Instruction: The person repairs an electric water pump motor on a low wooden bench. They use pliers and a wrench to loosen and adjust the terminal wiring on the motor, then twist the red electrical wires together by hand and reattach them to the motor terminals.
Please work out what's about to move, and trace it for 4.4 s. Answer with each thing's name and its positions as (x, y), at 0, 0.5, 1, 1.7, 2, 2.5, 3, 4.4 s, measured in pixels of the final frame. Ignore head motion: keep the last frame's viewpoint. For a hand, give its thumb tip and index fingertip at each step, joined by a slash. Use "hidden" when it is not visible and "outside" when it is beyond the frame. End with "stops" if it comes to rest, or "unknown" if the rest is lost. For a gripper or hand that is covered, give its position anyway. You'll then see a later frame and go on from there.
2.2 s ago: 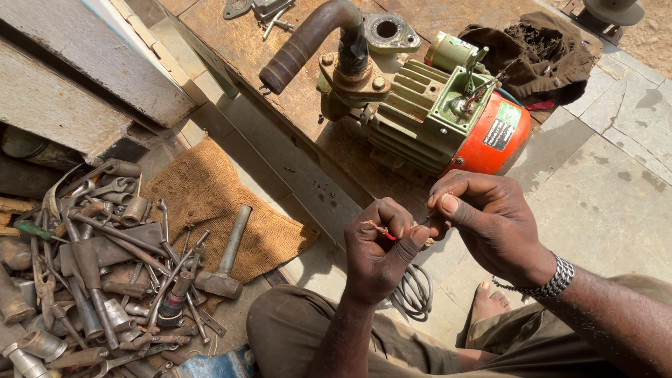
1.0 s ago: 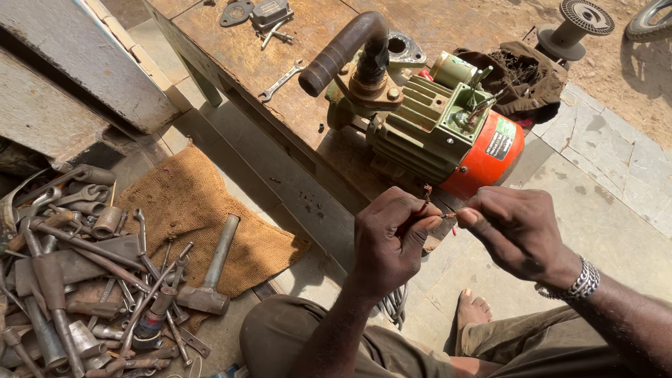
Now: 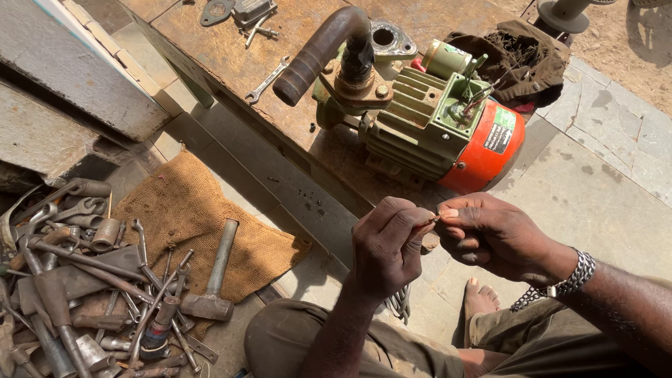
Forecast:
black power cable with red-taped wire ends: (425, 224) (425, 217) (429, 224) (454, 230) (468, 225) (460, 209) (467, 225) (394, 186)
left hand: (429, 217)/(426, 212) (433, 218)/(426, 215) (428, 234)/(437, 208) (440, 242)/(454, 227) (449, 240)/(460, 240) (453, 232)/(448, 211) (465, 246)/(480, 259) (414, 201)/(404, 187)
right hand: (448, 208)/(455, 235) (457, 223)/(456, 208) (477, 177)/(481, 208) (500, 172)/(494, 199) (531, 167)/(508, 181) (487, 194)/(475, 193) (493, 205)/(483, 206) (477, 202)/(461, 191)

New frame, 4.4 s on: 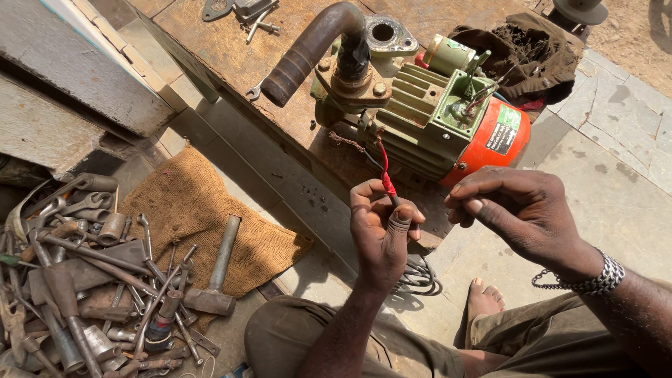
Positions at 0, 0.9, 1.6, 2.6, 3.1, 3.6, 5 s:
black power cable with red-taped wire ends: (390, 188) (407, 205) (383, 220) (447, 221) (453, 221) (479, 260) (459, 224)
left hand: (410, 204)/(401, 189) (388, 208)/(407, 222) (379, 218)/(395, 239) (442, 231)/(429, 226) (453, 234)/(437, 224) (477, 275)/(485, 287) (447, 233)/(444, 224)
right hand: (475, 205)/(459, 193) (431, 213)/(420, 197) (416, 229)/(407, 213) (479, 221)/(457, 207) (472, 197)/(454, 209) (487, 235)/(480, 242) (481, 206)/(469, 204)

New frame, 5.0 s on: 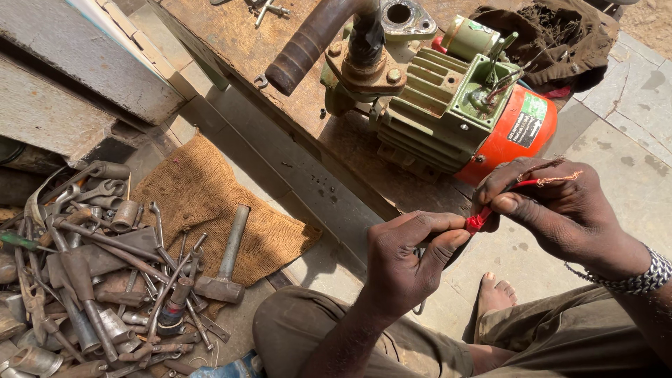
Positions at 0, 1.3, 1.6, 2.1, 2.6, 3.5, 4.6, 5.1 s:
black power cable with red-taped wire ends: (476, 222) (467, 228) (466, 223) (466, 220) (457, 224) (455, 223) (448, 191) (449, 228)
left hand: (462, 231)/(460, 221) (452, 225)/(455, 224) (452, 224)/(455, 225) (453, 222)/(455, 218) (447, 228)/(445, 228) (446, 217)/(450, 220) (448, 209)/(456, 205) (467, 233)/(459, 227)
right hand: (500, 203)/(487, 200) (486, 211)/(479, 207) (486, 208)/(479, 205) (487, 206)/(478, 199) (476, 212)/(470, 205) (478, 212)/(469, 204) (462, 203)/(464, 197) (469, 207)/(482, 205)

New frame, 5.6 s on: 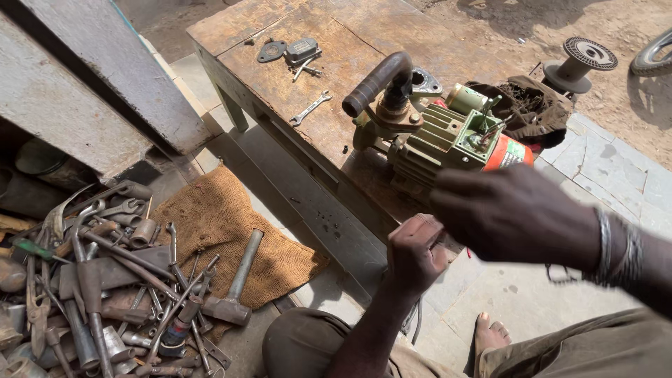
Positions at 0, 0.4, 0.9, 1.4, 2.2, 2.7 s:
black power cable with red-taped wire ends: (439, 226) (424, 200) (397, 193) (457, 220) (408, 198) (395, 192)
long red tape strip: hidden (425, 230) (437, 228) (466, 183) (422, 312) (422, 312)
left hand: (435, 226)/(437, 216) (420, 206)/(417, 192) (403, 205)/(400, 191) (447, 227)/(448, 215) (403, 208)/(415, 209) (390, 196)/(388, 187)
right hand: (450, 222)/(457, 209) (443, 264)/(448, 254) (486, 266)/(479, 251) (464, 104)/(463, 130) (433, 207)/(423, 179) (402, 212)/(410, 208)

